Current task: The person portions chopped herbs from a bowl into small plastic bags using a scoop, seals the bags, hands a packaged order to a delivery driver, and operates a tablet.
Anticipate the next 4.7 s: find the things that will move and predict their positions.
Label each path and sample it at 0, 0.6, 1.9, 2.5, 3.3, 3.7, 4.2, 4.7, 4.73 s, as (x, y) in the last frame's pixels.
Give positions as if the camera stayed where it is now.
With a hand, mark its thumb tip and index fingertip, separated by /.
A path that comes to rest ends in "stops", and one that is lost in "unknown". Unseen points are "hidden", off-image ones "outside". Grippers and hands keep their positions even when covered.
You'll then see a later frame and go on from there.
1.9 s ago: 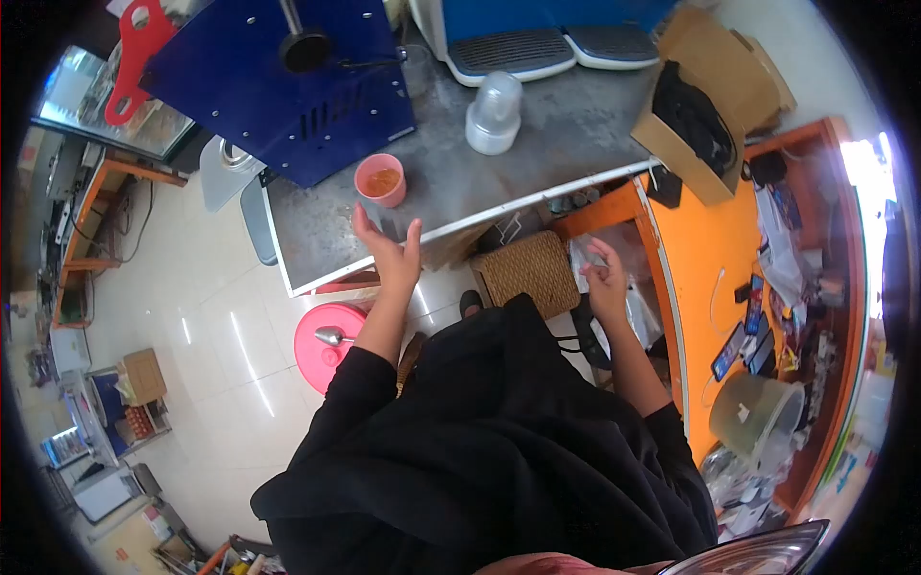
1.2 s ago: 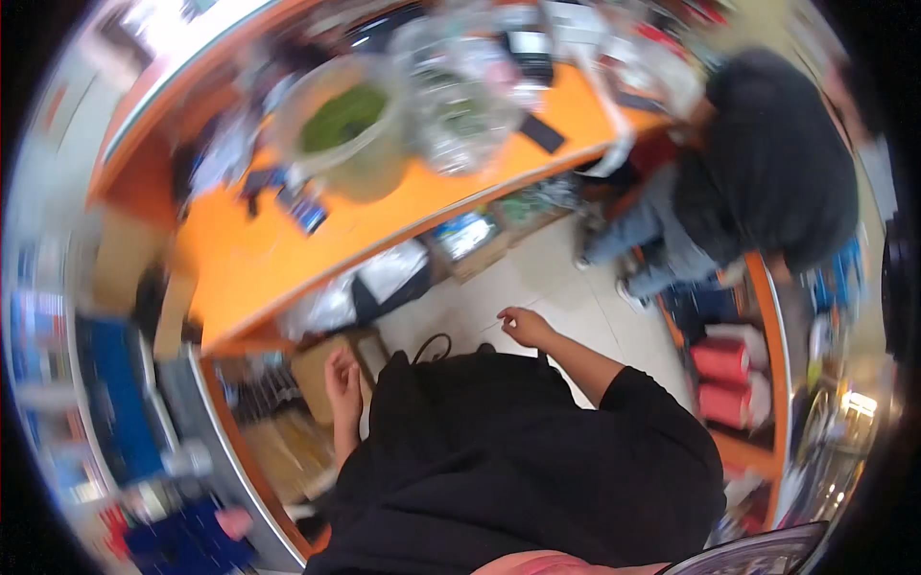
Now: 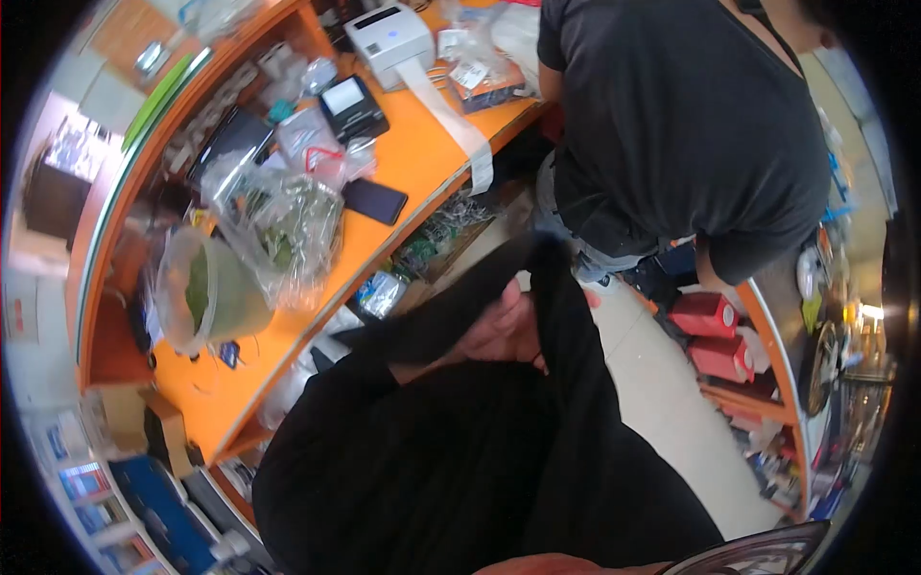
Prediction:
black long-handled scoop: hidden hidden (206, 309) (206, 309) (206, 309) (191, 310) (183, 299) (193, 252) (193, 258)
small clear zip bag: hidden hidden (293, 239) (287, 269) (190, 377) (152, 385) (138, 374) (147, 330) (148, 329)
left hand: (487, 269)/(545, 290) outside (294, 236)/(303, 242) (283, 270)/(301, 279) (181, 391)/(204, 361) (141, 401)/(142, 372) (133, 383)/(121, 375) (153, 325)/(125, 328) (154, 324)/(126, 326)
right hand: (574, 379)/(578, 372) (391, 222)/(387, 209) (302, 224)/(300, 222) (292, 261)/(283, 259) (183, 366)/(177, 365) (185, 309)/(184, 309) (173, 309)/(176, 310) (177, 255)/(178, 256) (178, 266)/(180, 267)

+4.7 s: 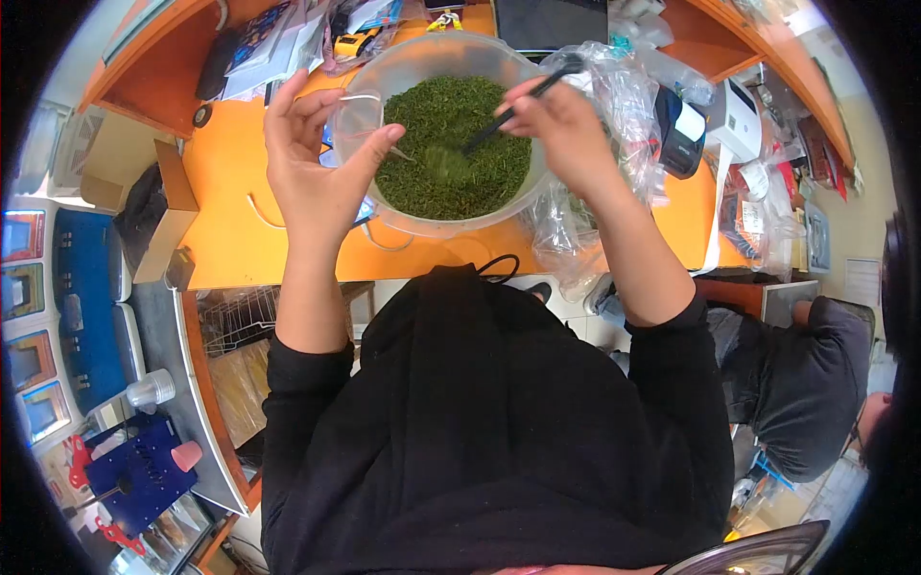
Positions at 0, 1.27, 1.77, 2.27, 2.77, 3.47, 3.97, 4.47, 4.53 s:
black long-handled scoop: (518, 108) (545, 116) (491, 140) (470, 159) (450, 177) stops
small clear zip bag: (364, 126) (426, 144) (423, 135) (524, 181) (649, 235) (673, 206) hidden hidden hidden
left hand: (387, 130)/(309, 75) (461, 153)/(389, 68) (456, 146)/(384, 68) (505, 156)/(502, 140) (614, 207)/(611, 200) (643, 177)/(637, 167) (613, 216)/(603, 197) (612, 273)/(605, 252) (621, 270)/(615, 251)
right hand: (516, 103)/(504, 101) (553, 118)/(554, 105) (512, 148)/(495, 131) (555, 162)/(556, 151) (669, 220)/(663, 206) (703, 216)/(700, 192) (827, 320)/(832, 300) (657, 186)/(656, 182) (662, 183)/(660, 181)

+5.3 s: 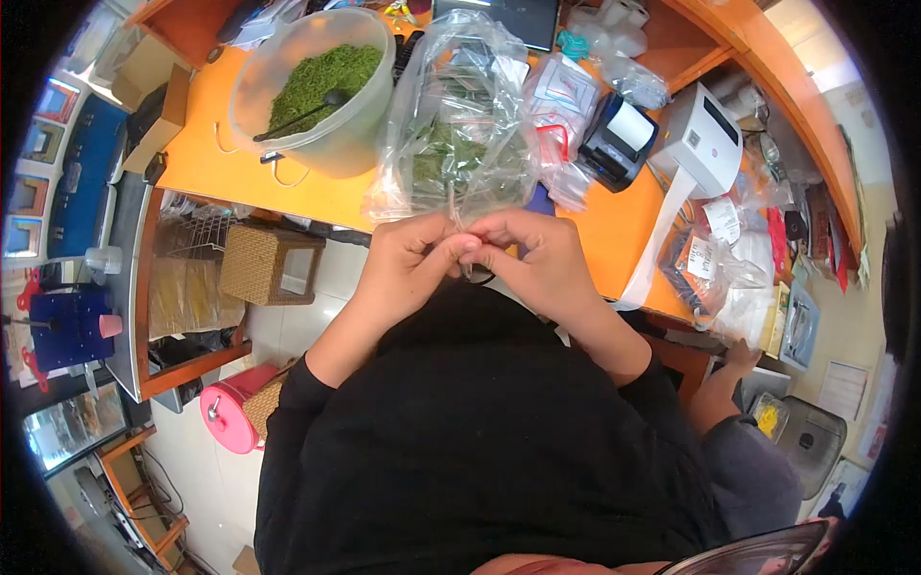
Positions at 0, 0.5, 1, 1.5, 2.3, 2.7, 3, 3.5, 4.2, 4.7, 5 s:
black long-handled scoop: (301, 116) (301, 116) (301, 116) (308, 83) (376, 55) (330, 64) (338, 73) (313, 89) (287, 107) stops
small clear zip bag: (466, 247) (346, 245) (183, 225) (141, 136) (233, 71) (260, 71) (244, 70) (276, 80) (401, 136) hidden hidden
left hand: (459, 234)/(447, 254) (340, 242)/(318, 263) (158, 208)/(220, 175) (120, 148)/(145, 101) (255, 74)/(217, 26) (284, 79)/(241, 24) (267, 76)/(222, 25) (276, 79)/(285, 53) (394, 114)/(396, 111) (444, 106)/(449, 93) (442, 106)/(442, 73)
right hand: (467, 251)/(473, 232) (372, 264)/(357, 250) (228, 143)/(207, 135) (282, 88)/(289, 85) (366, 37)/(371, 33) (292, 59)/(289, 53) (300, 74)/(285, 62) (266, 90)/(284, 64) (409, 107)/(408, 100) (584, 145)/(576, 141) (582, 199)/(581, 196)

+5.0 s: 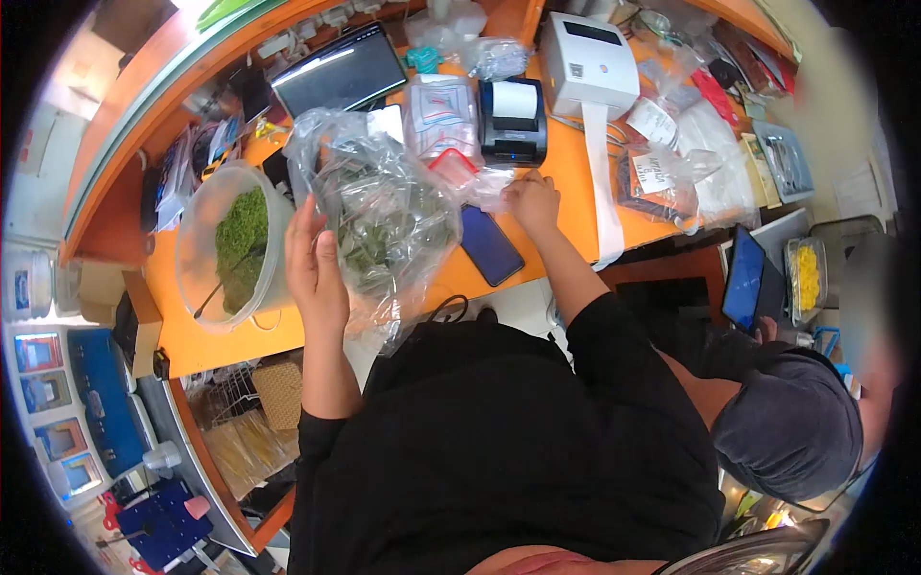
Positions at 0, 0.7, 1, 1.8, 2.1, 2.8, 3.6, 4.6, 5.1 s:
black long-handled scoop: (224, 282) (224, 282) (224, 282) (224, 282) (219, 289) (233, 251) (214, 271) hidden hidden
small clear zip bag: (494, 190) (381, 279) (312, 297) (198, 400) (140, 383) (146, 313) (206, 276) (221, 304) (266, 322)
left hand: (323, 230)/(309, 198) (356, 253)/(362, 268) (315, 283)/(315, 294) (179, 397)/(207, 348) (127, 401)/(133, 336) (149, 321)/(121, 300) (218, 275)/(171, 242) (204, 286)/(207, 274) (246, 301)/(249, 297)
right hand: (511, 195)/(509, 192) (390, 281)/(405, 267) (330, 310)/(336, 300) (198, 387)/(188, 390) (224, 279)/(205, 284) (213, 266)/(215, 265) (197, 282)/(186, 282) (212, 305)/(216, 279) (265, 314)/(263, 307)

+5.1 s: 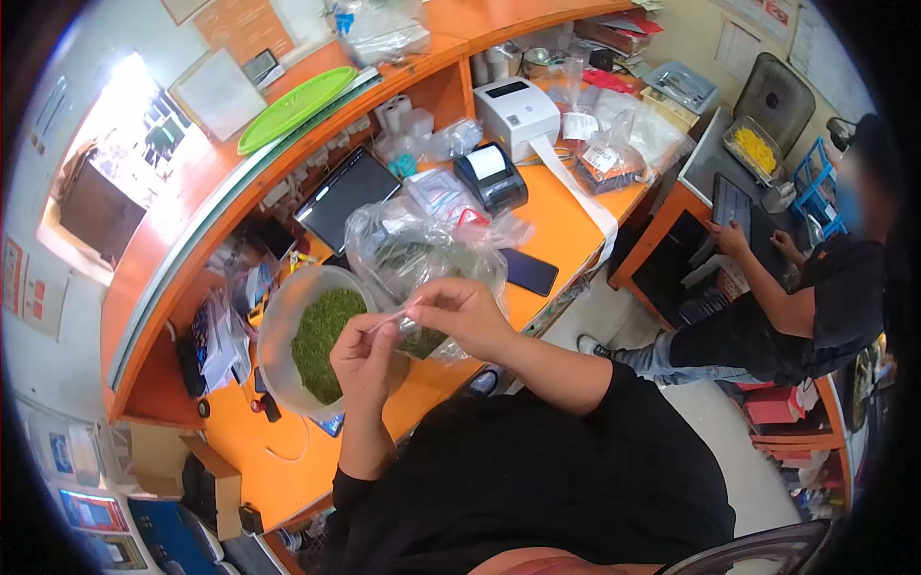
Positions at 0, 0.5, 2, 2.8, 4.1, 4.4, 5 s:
small clear zip bag: (410, 329) (464, 284) hidden hidden hidden hidden hidden
bagged orange food box with receipt: (609, 162) (609, 162) (606, 164) (591, 204) (581, 170) (547, 184) (482, 201)
left hand: (383, 323)/(384, 321) (435, 282)/(432, 281) (500, 187)/(487, 182) (533, 172)/(525, 171) (558, 155)/(546, 164) (520, 183)/(529, 186) (466, 190)/(474, 182)
right hand: (412, 314)/(409, 308) (455, 273)/(454, 270) (633, 131)/(641, 111) (599, 193)/(595, 167) (618, 115)/(607, 107) (628, 128)/(608, 116) (605, 172)/(603, 168)

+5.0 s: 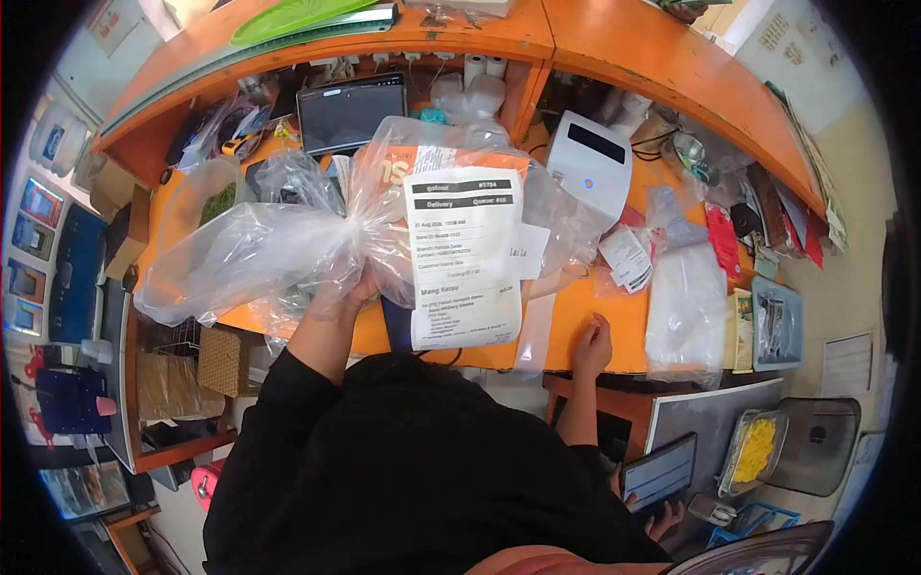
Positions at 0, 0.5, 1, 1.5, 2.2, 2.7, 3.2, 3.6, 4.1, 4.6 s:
bagged orange food box with receipt: (439, 223) (448, 229) (453, 220) (464, 244) (680, 125) (710, 41) (692, 39) (681, 12) outside hidden
left hand: (354, 216)/(392, 210) (361, 218)/(397, 211) (369, 217)/(405, 210) (375, 236)/(406, 230) (382, 166)/(479, 161) (289, 299)/(352, 264) (297, 291)/(350, 259) (305, 283)/(354, 254) (319, 322)/(322, 292) (300, 338)/(315, 317)
right hand: (592, 320)/(598, 314) (591, 322)/(596, 316) (591, 323)/(596, 317) (549, 351)/(614, 285) (664, 203)/(731, 190) (695, 64)/(738, 80) (705, 77)/(720, 69) (667, 47)/(699, 45) (574, 124)/(574, 120) (457, 269)/(456, 268)

